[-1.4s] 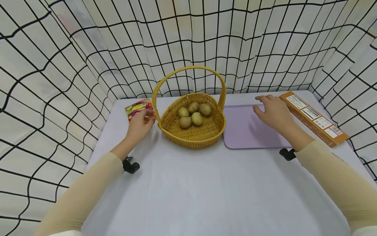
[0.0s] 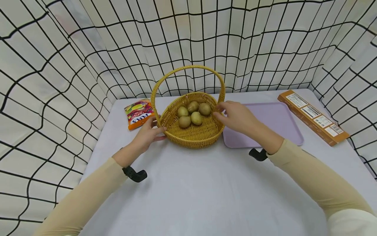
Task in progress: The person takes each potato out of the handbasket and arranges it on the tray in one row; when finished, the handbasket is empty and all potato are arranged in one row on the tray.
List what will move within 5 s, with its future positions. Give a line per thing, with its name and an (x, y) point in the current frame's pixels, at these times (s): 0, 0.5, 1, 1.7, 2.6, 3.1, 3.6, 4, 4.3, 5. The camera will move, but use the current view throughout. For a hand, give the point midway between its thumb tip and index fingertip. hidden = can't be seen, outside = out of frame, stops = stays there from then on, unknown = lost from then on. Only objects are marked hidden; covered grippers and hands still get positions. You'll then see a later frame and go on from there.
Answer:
right hand: (208, 112) (201, 108) (196, 105) (193, 107) (187, 110) (188, 113) stops

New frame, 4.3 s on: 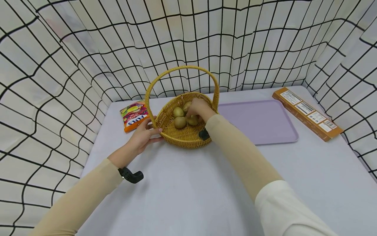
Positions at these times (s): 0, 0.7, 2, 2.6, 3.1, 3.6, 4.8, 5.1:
yellowish potato: (193, 121) (193, 120) (201, 120) (210, 118) (217, 118) (225, 117) (230, 121) (230, 122)
right hand: (183, 113) (184, 113) (188, 115) (197, 114) (206, 113) (213, 114) (218, 116) (218, 117)

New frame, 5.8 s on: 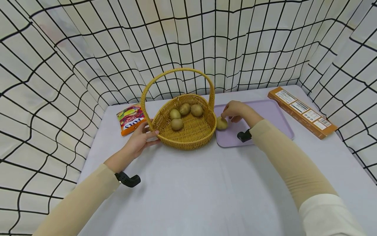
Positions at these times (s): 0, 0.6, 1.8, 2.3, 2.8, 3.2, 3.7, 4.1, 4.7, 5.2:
brownish potato: (197, 110) (197, 110) (197, 110) (197, 110) (197, 110) (197, 110) (197, 110) (197, 110) (196, 113) (197, 119)
right hand: (216, 116) (218, 114) (204, 112) (193, 110) (193, 108) (189, 107) (185, 106) (183, 106) (189, 109) (186, 116)

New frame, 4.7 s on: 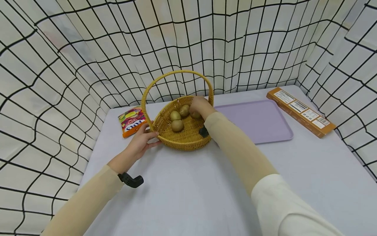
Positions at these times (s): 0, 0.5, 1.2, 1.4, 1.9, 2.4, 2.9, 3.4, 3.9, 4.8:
brownish potato: (195, 114) (197, 120) (197, 120) (196, 120) (195, 121) (194, 121) (195, 120) (197, 119) (199, 118) (208, 118)
right hand: (188, 110) (186, 117) (186, 117) (186, 116) (184, 115) (182, 116) (182, 115) (184, 114) (185, 114) (194, 113)

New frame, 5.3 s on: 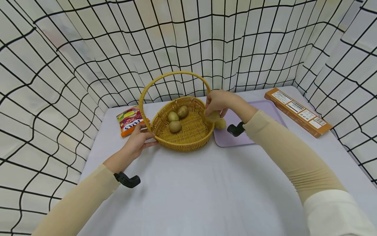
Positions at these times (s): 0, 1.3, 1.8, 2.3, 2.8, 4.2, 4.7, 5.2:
brownish potato: (213, 116) (229, 117) (234, 118) (235, 121) stops
right hand: (199, 112) (217, 114) (222, 115) (224, 117) (224, 119) (226, 113) (224, 108) (218, 104)

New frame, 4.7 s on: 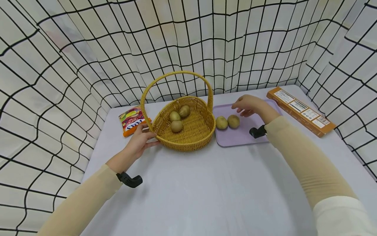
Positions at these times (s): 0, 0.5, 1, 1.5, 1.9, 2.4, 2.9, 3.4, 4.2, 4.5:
right hand: (226, 108) (219, 103) (210, 106) (201, 110) (196, 114) (191, 114) (186, 114) (181, 111) (173, 115) (173, 117)

